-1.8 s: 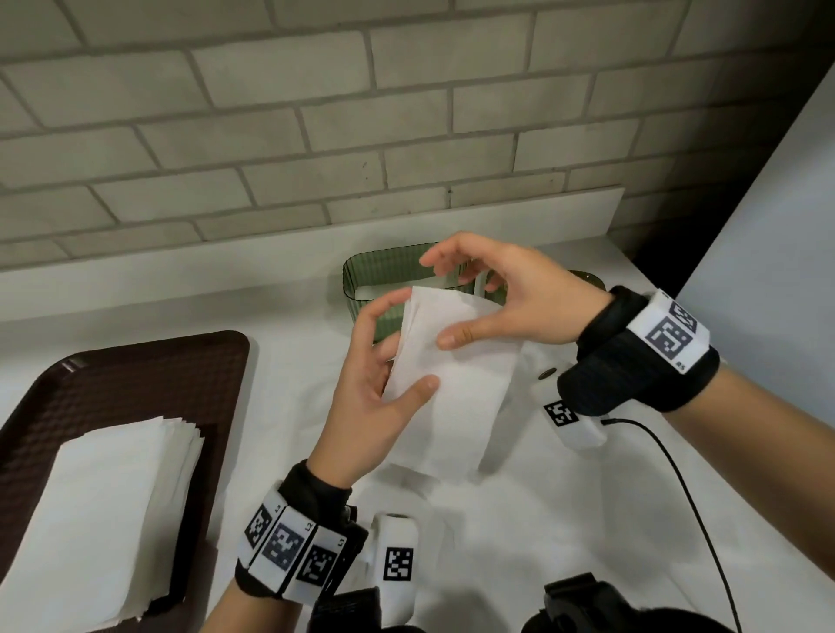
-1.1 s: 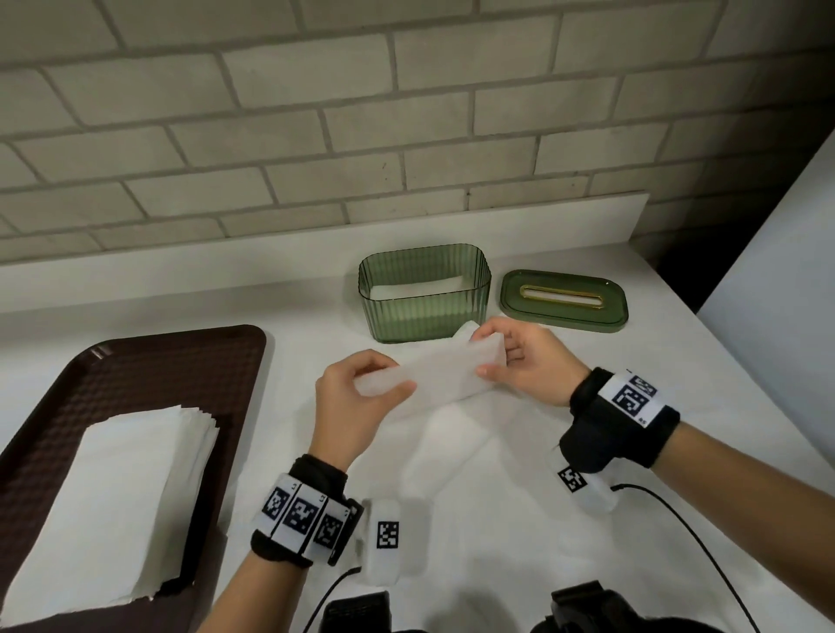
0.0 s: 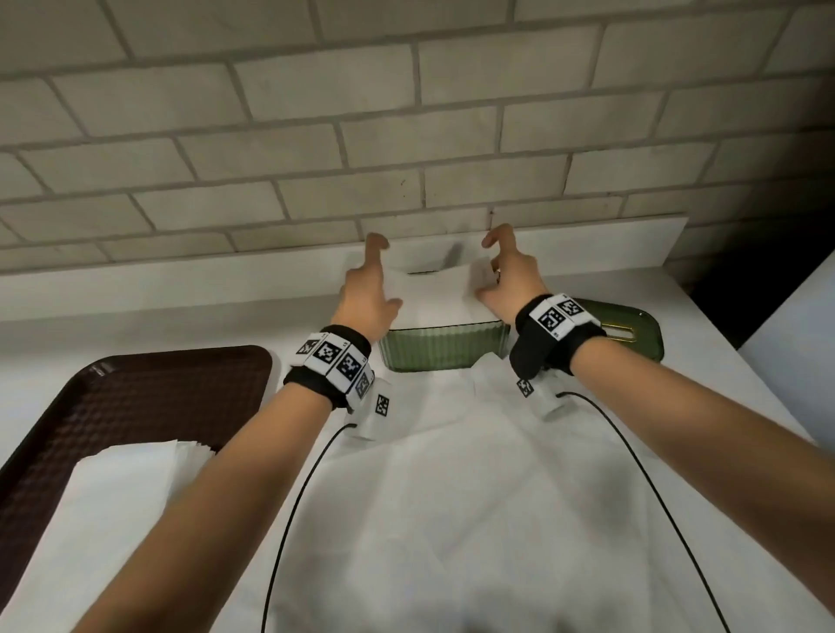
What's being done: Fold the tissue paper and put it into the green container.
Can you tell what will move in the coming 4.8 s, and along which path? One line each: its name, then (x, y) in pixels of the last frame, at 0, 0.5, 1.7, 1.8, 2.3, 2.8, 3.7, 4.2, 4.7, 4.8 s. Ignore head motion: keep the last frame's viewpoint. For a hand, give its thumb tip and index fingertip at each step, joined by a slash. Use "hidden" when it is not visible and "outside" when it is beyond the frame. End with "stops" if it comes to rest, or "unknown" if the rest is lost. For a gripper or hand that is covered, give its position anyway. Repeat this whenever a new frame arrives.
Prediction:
folded white tissue: (438, 296) (440, 316) (439, 325) stops
folded white tissue: hidden hidden (516, 485) (519, 471) (352, 460) (377, 482) (442, 432) (369, 497) (410, 468) (424, 449)
thin white tissue sheet: hidden hidden hidden hidden hidden hidden hidden (596, 524) (605, 505) (603, 495)
left hand: (394, 298)/(386, 252) (418, 299)/(387, 339) (522, 500)/(494, 428) (524, 483)/(503, 433) (342, 445)/(314, 426) (367, 479)/(375, 434) (418, 419)/(397, 364) (361, 485)/(362, 449) (400, 444)/(409, 419) (408, 414)/(430, 408)
right hand: (484, 287)/(486, 249) (448, 294)/(499, 336) (538, 469)/(527, 452) (521, 452)/(511, 431) (513, 463)/(507, 425) (507, 483)/(507, 468) (455, 379)/(454, 330) (563, 501)/(537, 438) (570, 416)/(571, 407) (563, 396)/(566, 386)

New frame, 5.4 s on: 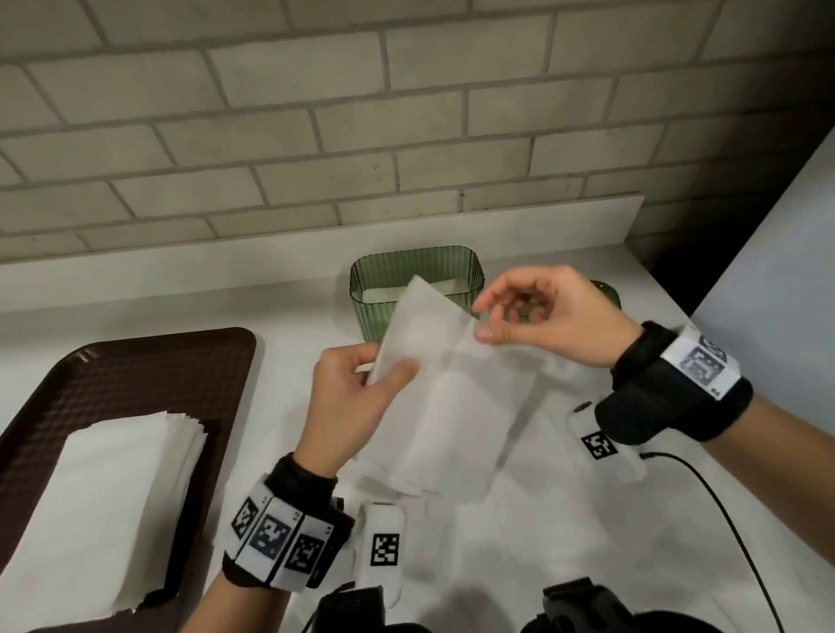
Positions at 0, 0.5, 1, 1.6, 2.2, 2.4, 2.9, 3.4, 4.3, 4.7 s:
folded white tissue: (407, 378) (386, 408) (400, 382) (417, 382) (422, 396) (417, 373) (407, 245) (416, 282) (413, 296) (413, 296)
thin white tissue sheet: (463, 405) (399, 369) (407, 382) (421, 382) (422, 396) (417, 373) (407, 245) (416, 282) (413, 296) (413, 296)
left hand: (414, 359)/(414, 363) (364, 363)/(364, 352) (377, 326)/(404, 344) (394, 348)/(389, 340) (419, 378)/(391, 316) (416, 358)/(392, 299) (368, 233)/(361, 222) (398, 269)/(375, 290) (527, 468)/(496, 396) (493, 434)/(484, 426)
right hand: (479, 333)/(478, 315) (451, 402)/(450, 386) (415, 357)/(398, 369) (446, 360)/(458, 363) (439, 353)/(463, 282) (449, 328)/(448, 274) (459, 249)/(442, 247) (441, 276)/(448, 295) (615, 459)/(614, 415) (622, 473)/(656, 383)

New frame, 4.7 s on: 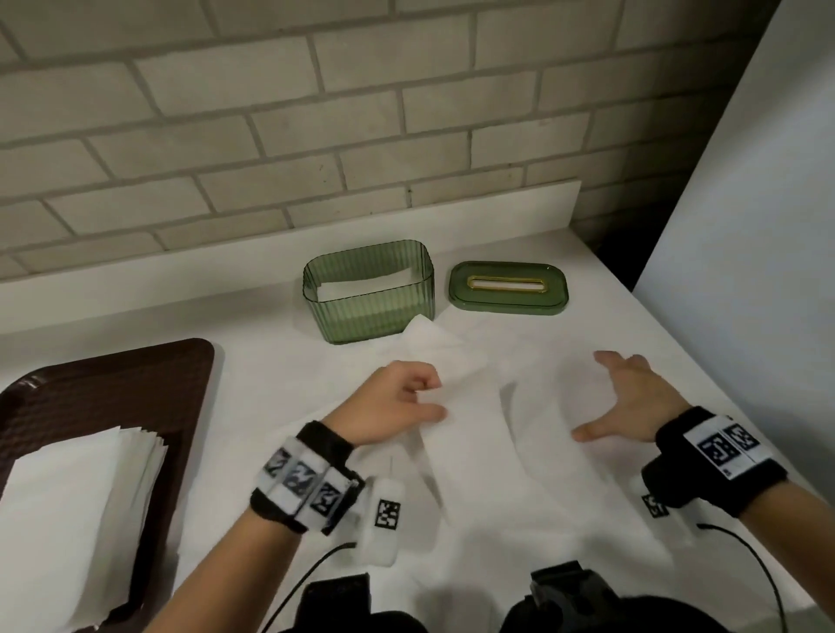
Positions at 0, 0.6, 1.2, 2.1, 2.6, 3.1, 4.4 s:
folded white tissue: (467, 437) (383, 410) (420, 410) (412, 418) (404, 428) (364, 250) (365, 281)
folded white tissue: (594, 444) (520, 394) (435, 418) (412, 418) (404, 428) (363, 249) (364, 281)
left hand: (445, 413)/(436, 407) (377, 379)/(374, 365) (422, 380)/(416, 346) (414, 388)/(370, 309) (401, 378)/(355, 294) (299, 264)/(311, 257) (343, 262)/(329, 301)
right hand: (570, 439)/(598, 353) (524, 374)/(490, 327) (406, 365)/(388, 308) (381, 355)/(374, 289) (373, 369)/(360, 291) (412, 212)/(402, 213) (369, 254)/(404, 291)

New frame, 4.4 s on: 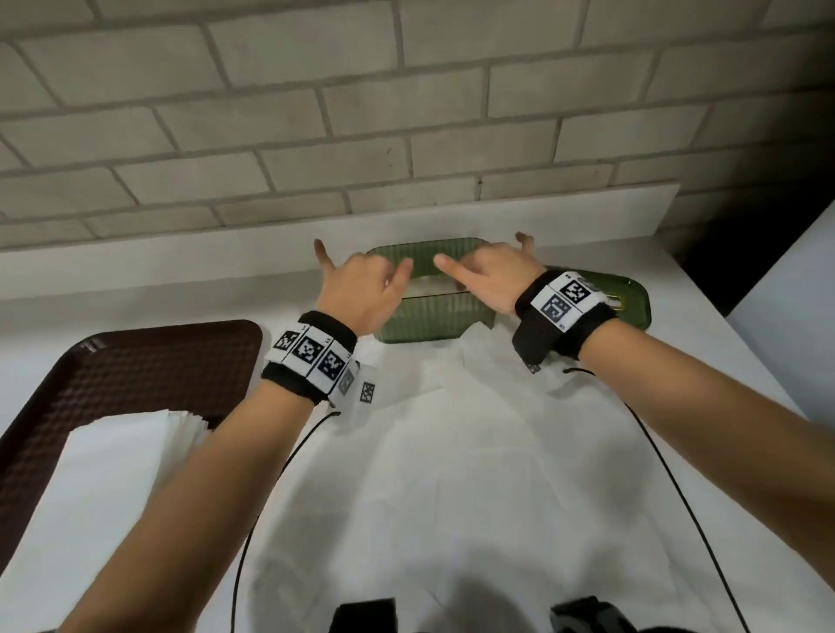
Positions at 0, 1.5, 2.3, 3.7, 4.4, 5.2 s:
folded white tissue: hidden (487, 404) (421, 248) (427, 284) hidden hidden
folded white tissue: hidden hidden hidden (387, 412) (405, 274) (425, 283)
left hand: (406, 262)/(386, 302) (389, 394)/(390, 398) (431, 406)/(425, 374) (355, 432)/(341, 409) (367, 271)/(352, 248) (361, 412)/(349, 369)
right hand: (436, 256)/(468, 298) (519, 383)/(518, 381) (437, 231)/(465, 225) (440, 395)/(431, 376) (468, 246)/(463, 239) (464, 266)/(469, 256)

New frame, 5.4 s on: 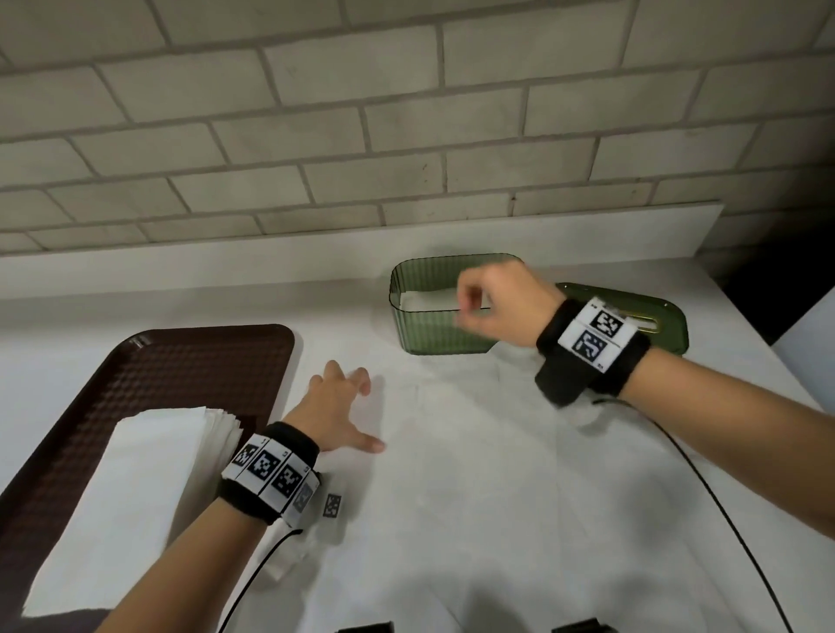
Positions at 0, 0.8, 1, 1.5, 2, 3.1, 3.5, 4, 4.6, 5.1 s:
folded white tissue: hidden (423, 457) (433, 389) (449, 373) (456, 364) (442, 258) (450, 283) (441, 297) (441, 297) hidden
folded white tissue: hidden hidden hidden hidden hidden hidden hidden hidden (368, 367) (313, 289)
folded white tissue: hidden hidden hidden hidden hidden hidden hidden hidden (445, 443) (459, 251)
left hand: (384, 448)/(367, 395) (369, 436)/(349, 400) (368, 399)/(354, 414) (426, 350)/(384, 329) (442, 364)/(451, 357) (400, 282)/(366, 240) (417, 304)/(419, 303) (392, 441)/(397, 368) (348, 352)/(334, 362) (304, 266)/(274, 224)
right hand: (458, 319)/(467, 314) (447, 415)/(472, 411) (470, 344)/(478, 335) (480, 330)/(473, 313) (508, 324)/(519, 307) (490, 267)/(520, 228) (492, 278)/(491, 276) (445, 320)/(455, 317) (458, 453)/(471, 445) (513, 201)/(522, 202)

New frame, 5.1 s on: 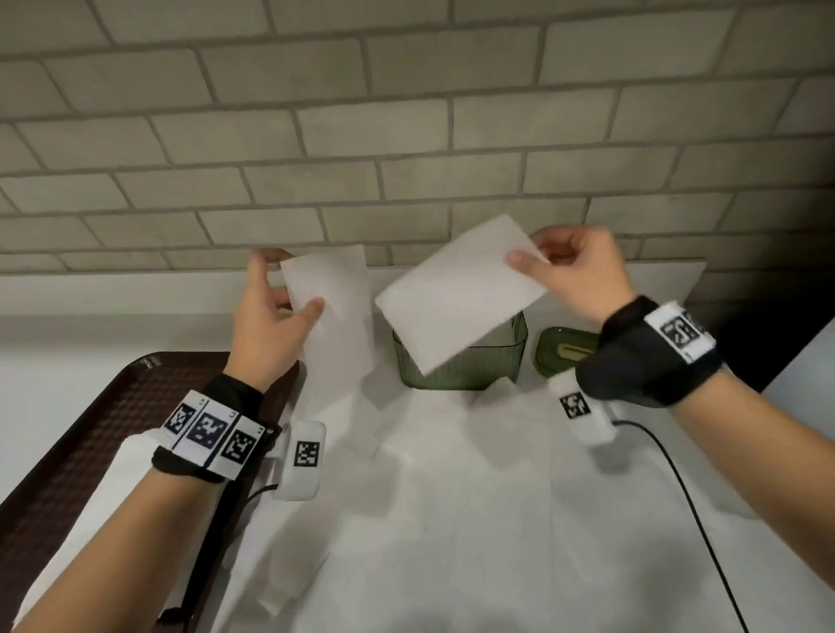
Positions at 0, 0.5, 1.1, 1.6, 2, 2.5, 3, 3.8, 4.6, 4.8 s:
folded white tissue: (333, 320) (321, 328) (433, 269) (456, 313) (450, 326) (447, 326) (447, 326) hidden hidden hidden
folded white tissue: (461, 292) (448, 322) (410, 330) hidden hidden hidden hidden hidden hidden hidden
folded white tissue: hidden hidden hidden hidden hidden (481, 461) (483, 338) (471, 324) stops
folded white tissue: hidden hidden hidden hidden hidden hidden hidden (446, 369) (507, 431) (531, 440)
folded white tissue: hidden hidden hidden hidden hidden hidden hidden (381, 387) (411, 440) (430, 461)
left hand: (318, 299)/(295, 261) (313, 316)/(316, 283) (407, 263)/(416, 228) (451, 347)/(420, 334) (466, 345)/(428, 366) (414, 435)/(440, 422) (418, 445)/(438, 426) (386, 337)/(397, 333) (419, 415)/(436, 402) (412, 444)/(431, 430)
right hand: (510, 252)/(518, 252) (493, 308)/(495, 314) (445, 318)/(442, 277) (491, 311)/(500, 292) (460, 322)/(500, 362) (494, 460)/(490, 422) (508, 304)/(519, 294) (467, 277)/(466, 282) (527, 404)/(532, 381) (543, 402)/(547, 390)

